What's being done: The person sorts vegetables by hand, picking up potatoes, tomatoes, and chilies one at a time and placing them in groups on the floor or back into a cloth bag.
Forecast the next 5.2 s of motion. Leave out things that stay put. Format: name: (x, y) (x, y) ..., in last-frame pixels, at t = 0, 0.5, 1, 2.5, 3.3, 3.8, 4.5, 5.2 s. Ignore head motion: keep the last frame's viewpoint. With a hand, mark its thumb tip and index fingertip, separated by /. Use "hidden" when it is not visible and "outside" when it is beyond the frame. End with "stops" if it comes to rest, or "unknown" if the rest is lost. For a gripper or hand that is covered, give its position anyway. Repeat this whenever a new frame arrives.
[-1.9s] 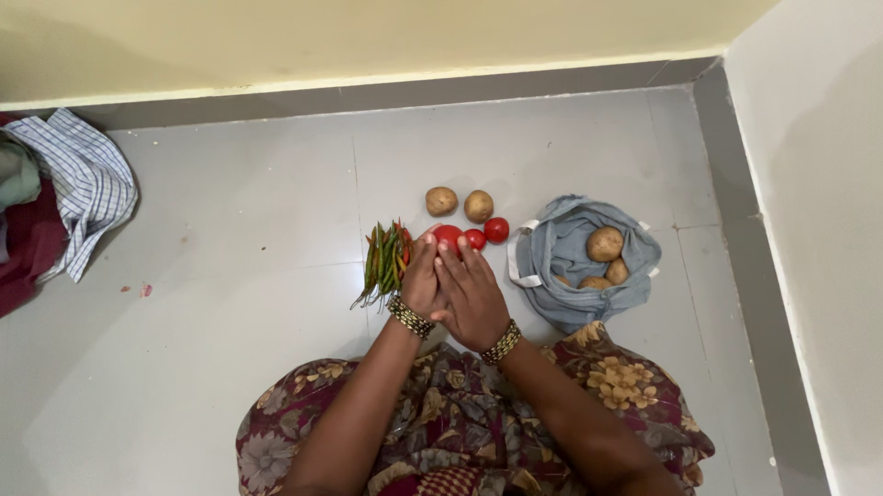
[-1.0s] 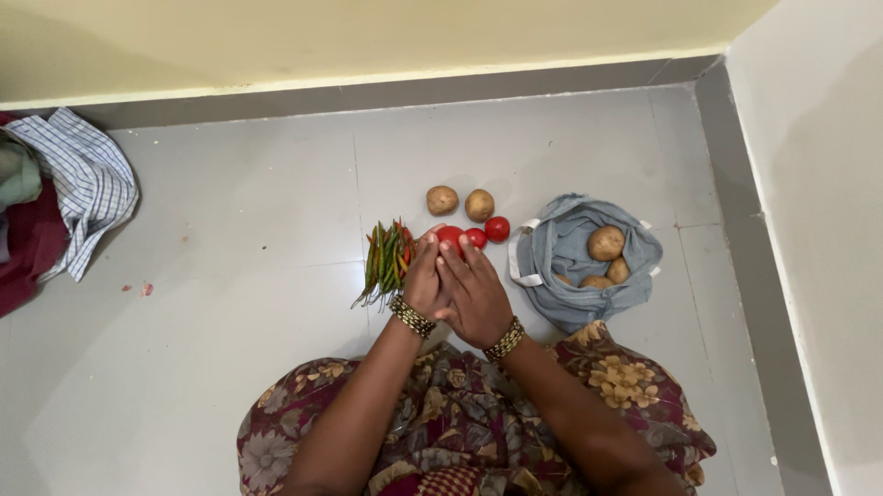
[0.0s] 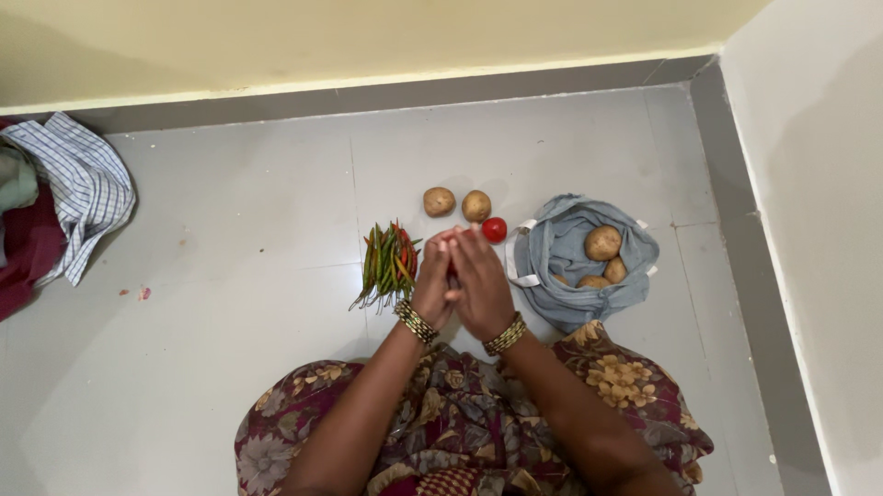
large red tomato: (453, 258) (458, 260) (472, 265) (455, 263) (450, 258) (463, 260) (474, 266) (469, 260)
left hand: (439, 238)/(462, 236) (448, 240)/(466, 238) (466, 251)/(477, 244) (446, 244)/(470, 241) (432, 239)/(461, 241) (453, 242)/(457, 241) (463, 253)/(474, 246) (440, 245)/(473, 238)
right hand: (453, 292)/(453, 239) (454, 285)/(455, 236) (487, 253)/(471, 228) (458, 273)/(460, 237) (450, 271)/(451, 235) (465, 270)/(464, 232) (493, 245)/(468, 235) (495, 249)/(475, 223)

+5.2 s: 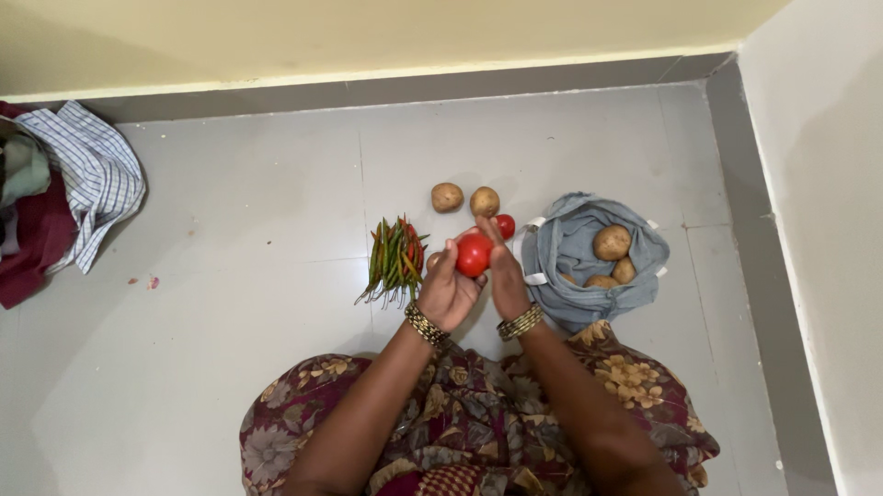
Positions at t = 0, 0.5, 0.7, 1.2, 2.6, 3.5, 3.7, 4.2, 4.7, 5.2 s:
large red tomato: (473, 255) (454, 239) (460, 256) (460, 254) (467, 251) (452, 353) (470, 330) (484, 267) (478, 246) (467, 239)
left hand: (445, 240)/(478, 234) (431, 231)/(458, 225) (445, 234)/(475, 230) (454, 237)/(470, 228) (447, 244)/(462, 233) (428, 348)/(442, 317) (442, 323)/(465, 297) (474, 256)/(479, 246) (476, 240)/(473, 228) (465, 235)/(472, 223)
right hand: (500, 244)/(480, 218) (449, 286)/(450, 242) (457, 275)/(460, 231) (460, 280)/(462, 228) (474, 260)/(479, 229) (455, 386)/(445, 326) (469, 362)/(470, 306) (481, 289)/(488, 246) (489, 248)/(484, 222) (465, 280)/(472, 229)

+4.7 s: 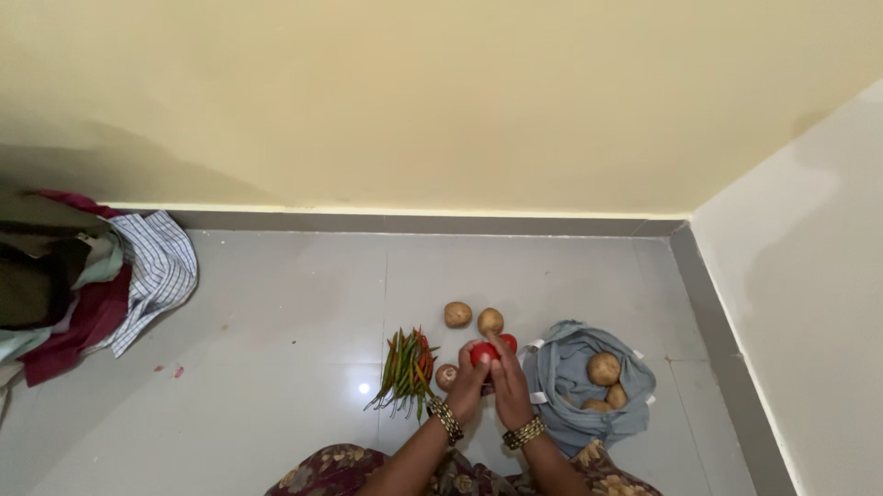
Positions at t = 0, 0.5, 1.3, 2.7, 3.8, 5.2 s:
large red tomato: (484, 357) (475, 349) (466, 344) (500, 378) (496, 361) (493, 369)
left hand: (483, 351)/(480, 339) (474, 346)/(480, 334) (457, 336)/(467, 333) (502, 370)/(503, 360) (493, 351)/(489, 343) (499, 356)/(500, 352)
right hand: (495, 360)/(491, 335) (473, 389)/(482, 341) (457, 387)/(466, 345) (520, 348)/(511, 329) (515, 348)/(500, 330) (512, 353)/(507, 317)

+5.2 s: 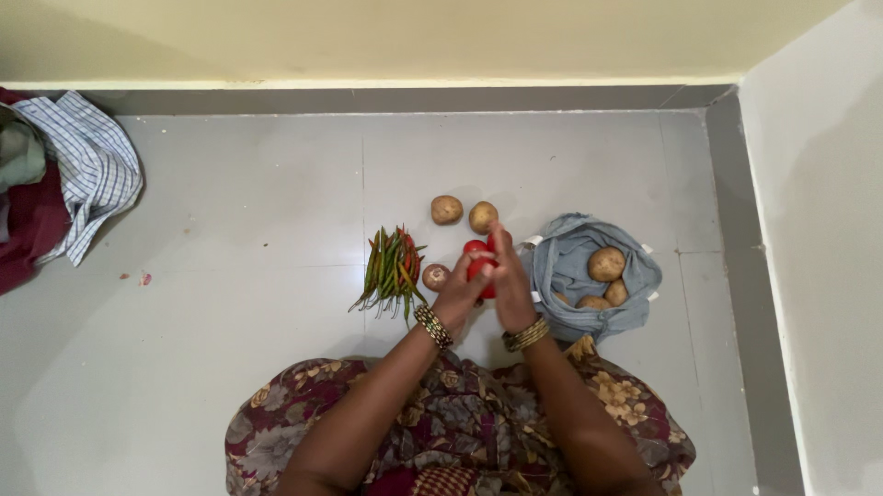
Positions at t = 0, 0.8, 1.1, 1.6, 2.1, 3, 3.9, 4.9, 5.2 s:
large red tomato: (483, 278) (475, 259) (495, 277) (463, 248) (495, 275) (503, 275) (485, 262) (489, 260) (456, 233)
left hand: (490, 264)/(491, 259) (458, 241)/(484, 242) (484, 260)/(502, 257) (451, 237)/(465, 235) (489, 262)/(498, 254) (490, 261)/(503, 257) (483, 254)/(487, 242) (489, 250)/(494, 240) (439, 223)/(457, 217)
right hand: (503, 261)/(499, 220) (493, 272)/(498, 226) (519, 246)/(510, 220) (455, 303)/(466, 254) (522, 248)/(495, 231) (536, 247)/(500, 223) (507, 254)/(496, 217) (507, 256)/(503, 210) (446, 301)/(453, 245)

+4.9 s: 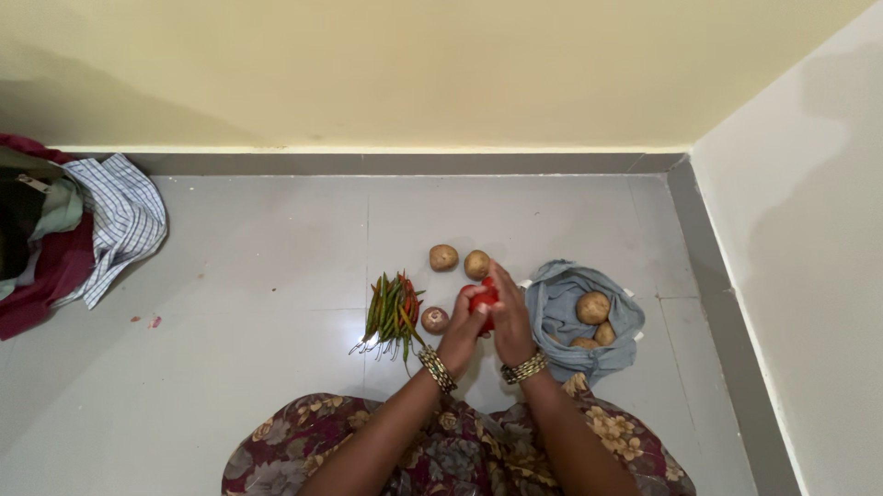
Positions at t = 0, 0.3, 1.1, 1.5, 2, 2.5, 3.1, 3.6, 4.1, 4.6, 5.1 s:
large red tomato: (483, 309) (452, 284) (468, 299) (461, 296) (465, 299) (482, 313) (451, 286) (478, 300) (466, 303) (471, 293) (487, 311)
left hand: (483, 300)/(487, 291) (436, 276)/(453, 271) (467, 288)/(470, 284) (459, 283)/(468, 276) (461, 284)/(466, 282) (489, 314)/(481, 295) (442, 277)/(454, 271) (468, 293)/(473, 283) (463, 284)/(477, 281) (469, 286)/(469, 274) (486, 301)/(493, 287)
right hand: (500, 303)/(494, 263) (444, 347)/(450, 294) (482, 320)/(473, 279) (466, 333)/(473, 278) (474, 322)/(477, 276) (504, 300)/(484, 277) (449, 339)/(460, 289) (503, 296)/(483, 273) (462, 322)/(467, 277) (486, 301)/(474, 272) (513, 288)/(494, 262)

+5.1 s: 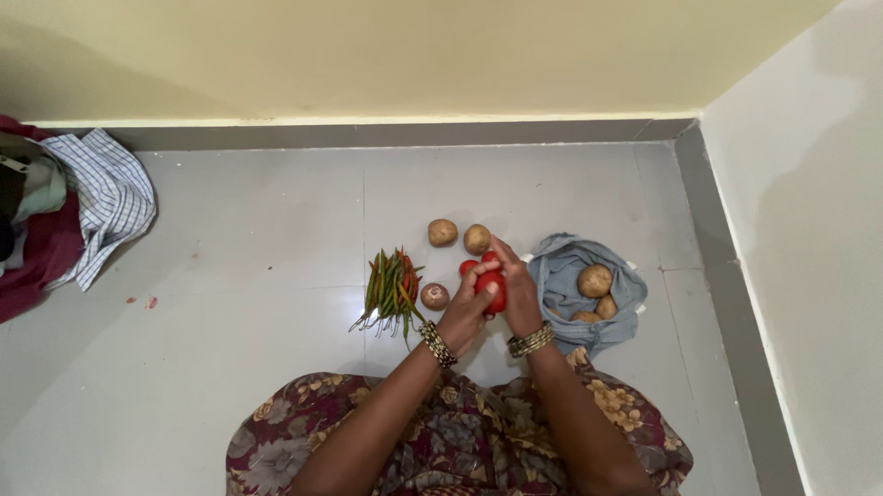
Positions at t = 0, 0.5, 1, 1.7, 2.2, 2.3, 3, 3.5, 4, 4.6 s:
large red tomato: (490, 291) (455, 260) (492, 289) (480, 280) (493, 277) (492, 279) (493, 283) (493, 283) (493, 283) hidden
brown potato: hidden hidden hidden hidden hidden hidden hidden hidden (567, 261) (471, 278)
left hand: (489, 280)/(495, 266) (447, 253)/(450, 245) (484, 279)/(490, 271) (459, 260)/(487, 263) (462, 269)/(456, 253) (455, 271)/(449, 258) (439, 291)/(430, 279) (445, 297)/(440, 285) (456, 303)/(453, 288) (456, 262)/(477, 258)
right hand: (516, 267)/(496, 240) (453, 316)/(460, 269) (524, 267)/(497, 245) (475, 287)/(482, 252) (481, 291)/(502, 258) (482, 290)/(504, 262) (578, 289)/(578, 284) (535, 307)/(536, 287) (544, 271)/(577, 251) (467, 300)/(476, 256)

